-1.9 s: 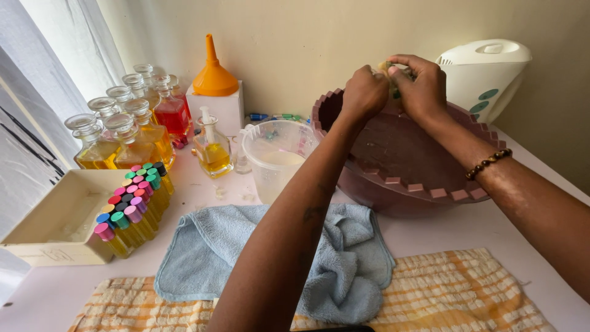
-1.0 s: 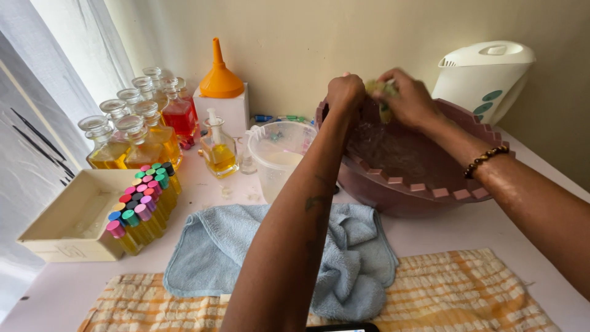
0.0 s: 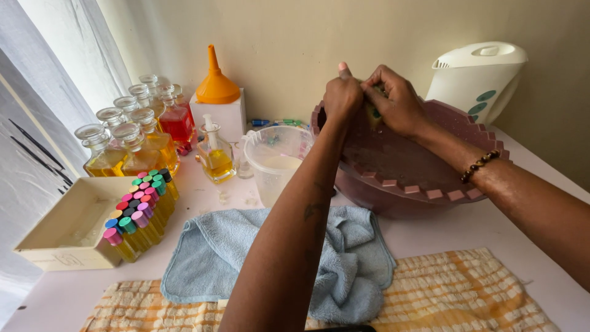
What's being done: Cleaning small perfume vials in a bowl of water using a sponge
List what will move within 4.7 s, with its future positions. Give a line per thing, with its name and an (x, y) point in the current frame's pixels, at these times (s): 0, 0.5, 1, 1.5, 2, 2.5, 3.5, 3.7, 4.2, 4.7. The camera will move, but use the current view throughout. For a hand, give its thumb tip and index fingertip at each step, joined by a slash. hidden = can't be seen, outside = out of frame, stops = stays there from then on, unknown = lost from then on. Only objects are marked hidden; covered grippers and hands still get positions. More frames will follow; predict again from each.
yellow and green sponge: (373, 104) (379, 96) (377, 112) (377, 116) (374, 120) (371, 141) (376, 111) (377, 83) (371, 99) (371, 98)
left hand: (343, 65)/(348, 89) (343, 66)/(349, 89) (345, 54)/(360, 95) (348, 55)/(350, 90) (348, 87)/(342, 87) (355, 86)/(347, 93) (350, 54)/(355, 95) (345, 45)/(358, 97) (332, 46)/(363, 95) (340, 47)/(363, 88)
right hand: (363, 86)/(363, 87) (368, 87)/(373, 76) (368, 92)/(362, 88) (364, 94)/(363, 90) (368, 120)/(359, 113) (369, 147)/(372, 140) (381, 103)/(374, 107) (389, 87)/(371, 70) (377, 95)/(363, 92) (384, 92)/(367, 82)

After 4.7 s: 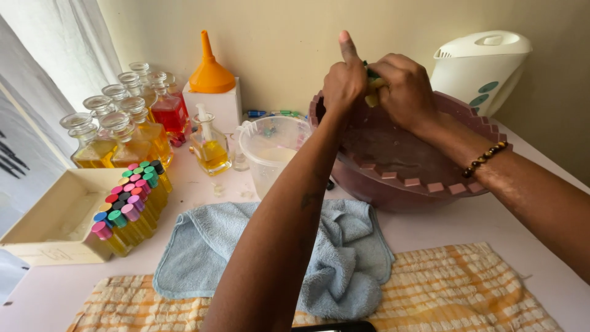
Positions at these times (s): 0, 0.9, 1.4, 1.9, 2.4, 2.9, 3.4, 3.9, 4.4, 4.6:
yellow and green sponge: (372, 87) (383, 75) (368, 117) (366, 147) (377, 116) (372, 90) (374, 101) (379, 103) (376, 96) (378, 109)
left hand: (342, 30)/(365, 76) (368, 40)/(361, 67) (353, 67)/(348, 72) (359, 55)/(353, 74) (356, 54)/(353, 79) (357, 75)/(349, 78) (347, 79)/(348, 83) (350, 75)/(349, 85) (368, 67)/(359, 84) (356, 75)/(353, 86)
right hand: (386, 80)/(369, 69) (399, 80)/(380, 47) (374, 120)/(349, 78) (373, 127)/(364, 119) (382, 113)/(374, 109) (367, 93)/(357, 76) (368, 84)/(360, 79) (372, 86)/(365, 87) (376, 87)/(371, 84) (379, 108)/(369, 102)

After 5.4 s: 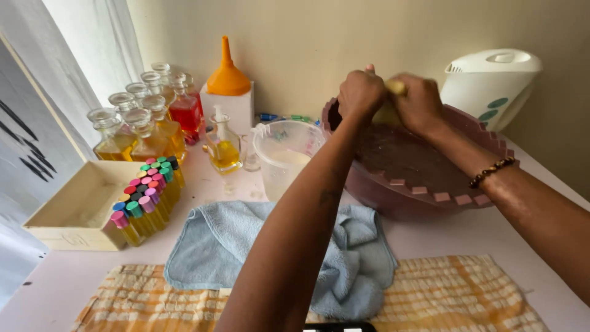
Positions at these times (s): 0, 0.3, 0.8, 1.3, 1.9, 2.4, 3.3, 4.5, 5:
yellow and green sponge: (390, 100) (394, 92) (393, 91) (395, 88) (395, 92) (370, 148) (388, 78) (391, 84) (377, 136)
left hand: (368, 66)/(365, 81) (366, 62)/(365, 82) (363, 68)/(368, 78) (372, 78)/(368, 74) (385, 62)/(376, 84) (370, 73)/(373, 82) (357, 33)/(372, 79) (377, 40)/(383, 87) (365, 57)/(366, 83)
right hand: (391, 86)/(385, 86) (384, 81)/(385, 75) (384, 82)/(385, 81) (384, 79)/(389, 81) (389, 84)/(388, 81) (379, 159)/(375, 155) (388, 82)/(380, 85) (389, 88)/(398, 96) (375, 144)/(376, 142)

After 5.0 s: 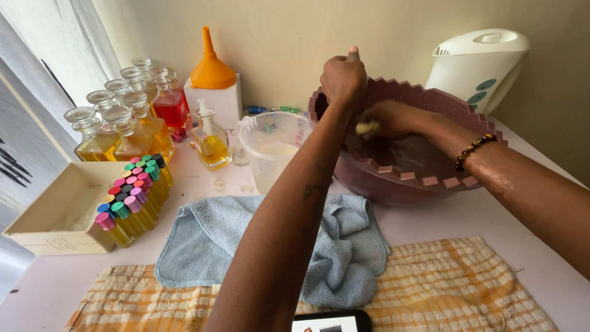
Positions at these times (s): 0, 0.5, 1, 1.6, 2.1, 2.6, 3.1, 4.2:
yellow and green sponge: (367, 128) (366, 145) (362, 145) (375, 67) (367, 80) (366, 80) (376, 80) (388, 73)
left hand: (351, 48)/(353, 75) (346, 39)/(362, 71) (354, 53)/(360, 75) (355, 51)/(358, 69) (333, 50)/(339, 75) (337, 54)/(340, 72) (346, 42)/(357, 72) (388, 35)/(370, 68)
right hand: (366, 136)/(367, 135) (373, 154)/(372, 150) (393, 158)/(382, 157) (391, 76)/(367, 52) (380, 85)/(353, 65) (377, 83)/(351, 64) (383, 81)/(359, 61) (391, 71)/(383, 68)

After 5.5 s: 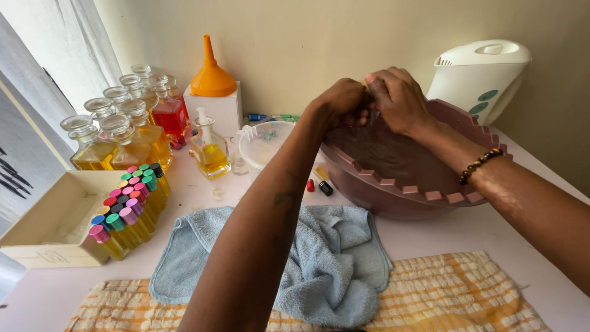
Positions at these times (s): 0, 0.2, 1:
yellow and green sponge: (372, 90) (373, 104) (377, 153)
left hand: (369, 91)/(373, 104) (373, 95)/(373, 108) (360, 95)/(347, 98)
right hand: (366, 75)/(367, 83) (365, 74)/(381, 94) (359, 116)/(351, 100)

